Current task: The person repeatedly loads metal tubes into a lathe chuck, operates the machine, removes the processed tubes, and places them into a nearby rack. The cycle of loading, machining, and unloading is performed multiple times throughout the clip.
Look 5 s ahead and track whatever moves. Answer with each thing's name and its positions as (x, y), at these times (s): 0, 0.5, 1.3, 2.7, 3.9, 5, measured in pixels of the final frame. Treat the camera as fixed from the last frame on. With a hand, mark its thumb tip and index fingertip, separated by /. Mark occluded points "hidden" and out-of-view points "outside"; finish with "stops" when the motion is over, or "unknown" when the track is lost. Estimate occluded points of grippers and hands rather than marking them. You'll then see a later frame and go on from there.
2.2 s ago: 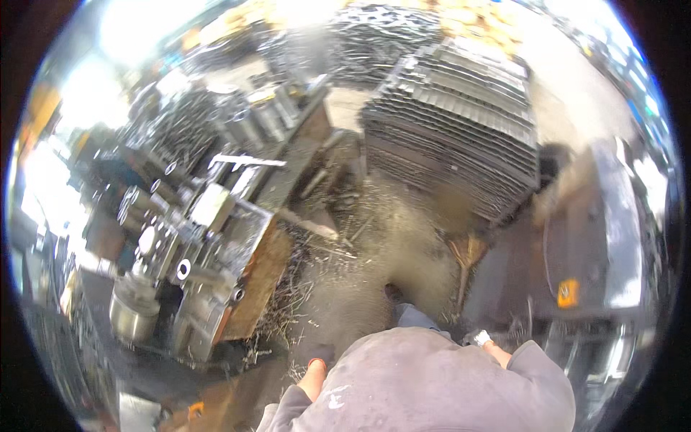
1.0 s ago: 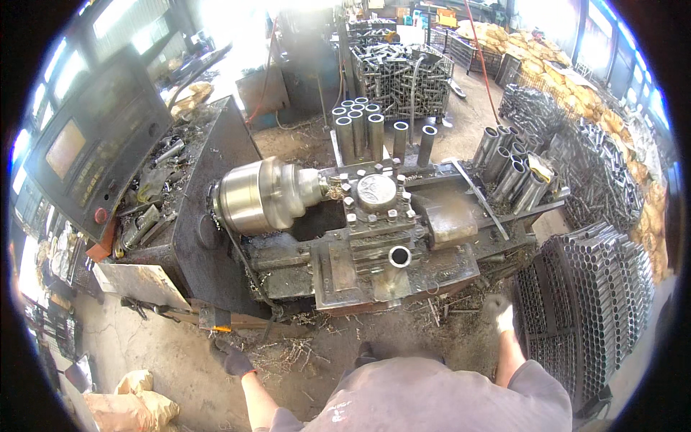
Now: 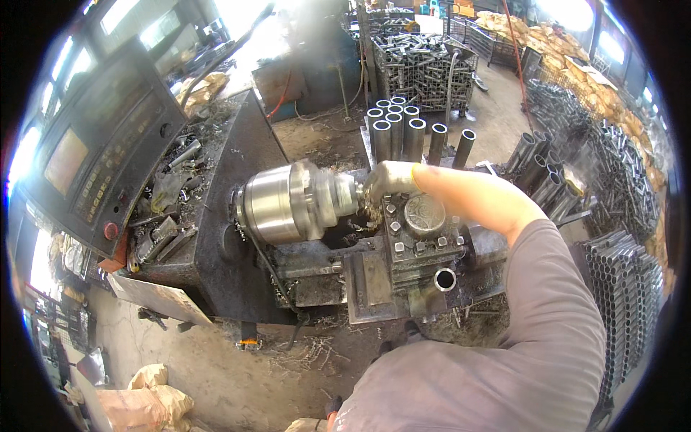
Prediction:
steel tube: (437, 291) (437, 291) (437, 291) (430, 284) (378, 196) (359, 193)
left hand: (344, 388)/(342, 387) (339, 368)/(338, 366) (333, 349)/(332, 348) (349, 320)/(345, 312) (227, 359)/(243, 361) (231, 356)/(237, 358)
right hand: (376, 203)/(365, 197) (359, 156)/(355, 147) (399, 201)/(388, 202) (446, 291)/(430, 275) (404, 203)/(405, 193) (420, 190)/(418, 181)

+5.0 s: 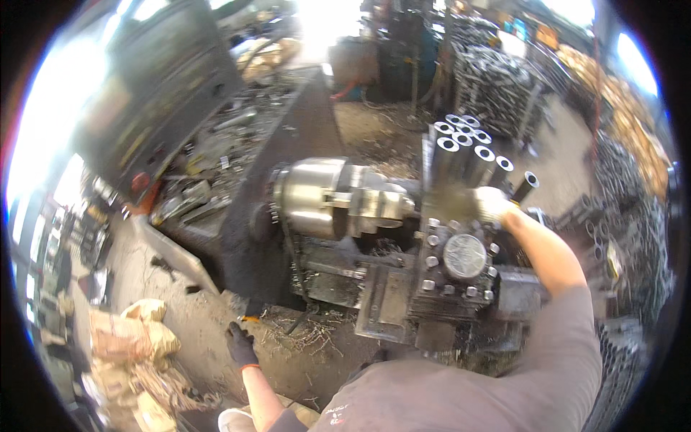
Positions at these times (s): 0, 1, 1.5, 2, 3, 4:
steel tube: hidden (460, 370) (347, 426) outside hidden hidden
left hand: (231, 322)/(235, 324) (332, 394)/(326, 393) outside outside outside outside
right hand: (467, 218)/(468, 209) (439, 386)/(445, 366) outside/(344, 421) outside unknown

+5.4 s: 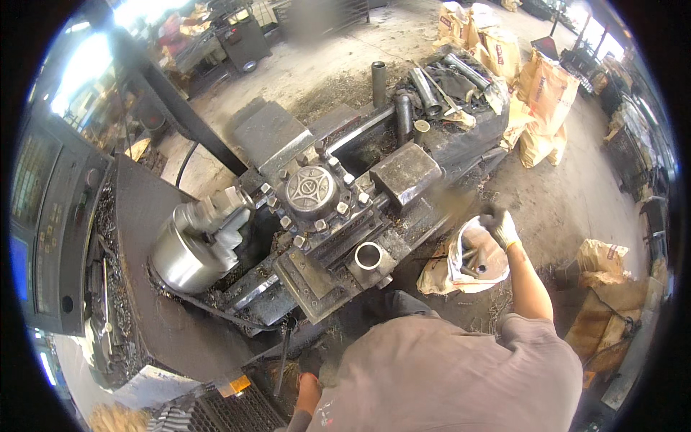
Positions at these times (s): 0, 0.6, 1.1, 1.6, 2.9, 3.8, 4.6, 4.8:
steel tube: (368, 265) (274, 188) (272, 187) (243, 201) hidden hidden hidden hidden
left hand: (323, 352)/(319, 350) (329, 367)/(327, 364) (248, 399)/(249, 390) (243, 396)/(245, 391) outside outside outside outside
right hand: (479, 225)/(479, 214) (316, 165)/(296, 152) (294, 180)/(292, 173) (254, 184)/(229, 164) (334, 398)/(330, 394) outside outside outside

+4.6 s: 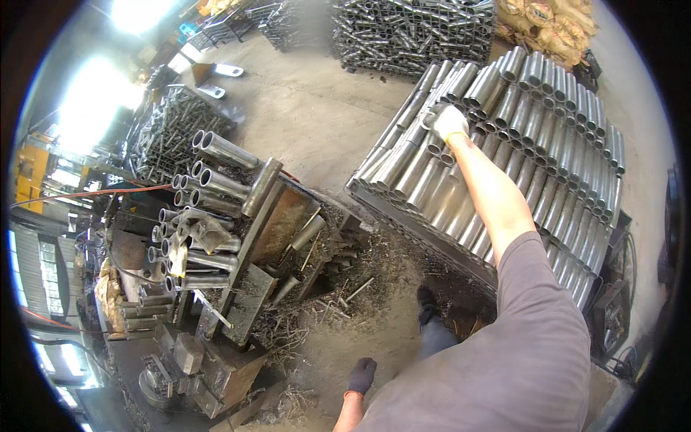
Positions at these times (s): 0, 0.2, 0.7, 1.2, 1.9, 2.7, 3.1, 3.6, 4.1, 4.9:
steel tube: hidden hidden hidden hidden (157, 369) (157, 369) (157, 369) (157, 369) (157, 369) (166, 339)
steel tube: hidden (396, 193) (273, 422) (191, 417) (185, 405) stops
steel tube: hidden (415, 181) (287, 410) (201, 410) (192, 408) stops
left hand: (374, 361)/(370, 360) (364, 351)/(372, 350) (270, 415)/(276, 406) (195, 407)/(192, 408) (200, 404)/(198, 400) outside outside (224, 424)/(227, 422) (184, 408)/(174, 405) (173, 380)/(164, 376)
right hand: (427, 121)/(429, 121) (421, 191)/(413, 186) (299, 416)/(288, 408) (206, 413)/(197, 406) (170, 405)/(158, 395) (177, 350)/(179, 346) (162, 371)/(170, 365) (142, 347)/(140, 339) (168, 347)/(167, 340) (183, 324)/(180, 320)

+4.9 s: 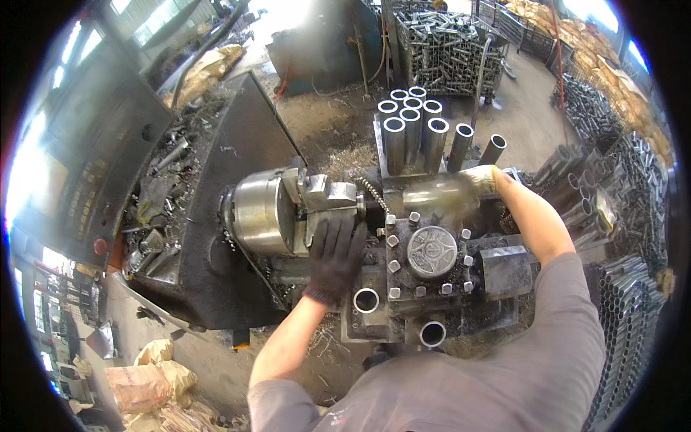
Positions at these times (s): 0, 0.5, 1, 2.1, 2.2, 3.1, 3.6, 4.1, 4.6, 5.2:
steel tube: (437, 197) (407, 202) hidden hidden hidden hidden (492, 167) (524, 343) (425, 391) outside
steel tube: (367, 309) (367, 309) (329, 290) (389, 199) (388, 199) (361, 203) (361, 203) (361, 203) (361, 203) hidden
left hand: (363, 245)/(362, 226) (378, 215)/(378, 205) (369, 294)/(359, 273) (225, 353)/(240, 356) (224, 353)/(239, 359) (231, 346)/(241, 350) (167, 301)/(147, 295) (167, 276)/(146, 263) outside outside
right hand: (459, 206)/(443, 194) (434, 205)/(423, 183) (387, 200)/(376, 183) (422, 209)/(421, 201) (423, 208)/(422, 200) (393, 204)/(378, 184) (484, 177)/(489, 169) (514, 335)/(521, 314) (428, 392)/(417, 376) outside

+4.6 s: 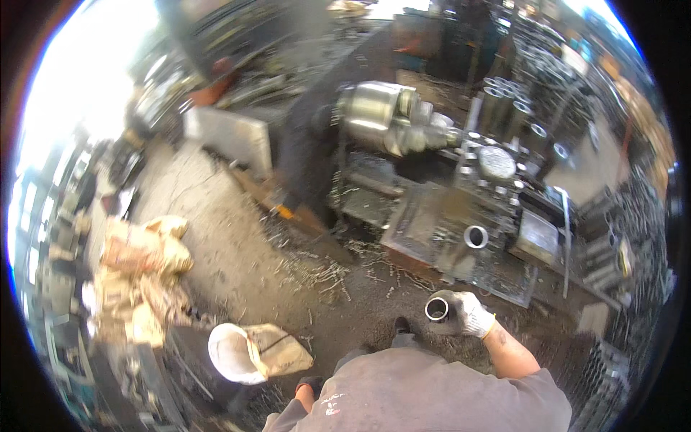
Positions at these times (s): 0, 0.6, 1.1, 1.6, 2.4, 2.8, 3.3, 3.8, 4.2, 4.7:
steel tube: (438, 311) (262, 424) outside outside outside outside outside outside outside outside
steel tube: hidden hidden outside outside outside outside outside outside (192, 394) hidden
left hand: (318, 378)/(316, 377) outside outside outside outside outside outside outside unknown
right hand: (434, 325)/(432, 304) (279, 420)/(262, 416) outside outside outside outside outside outside (194, 378)/(189, 371) outside

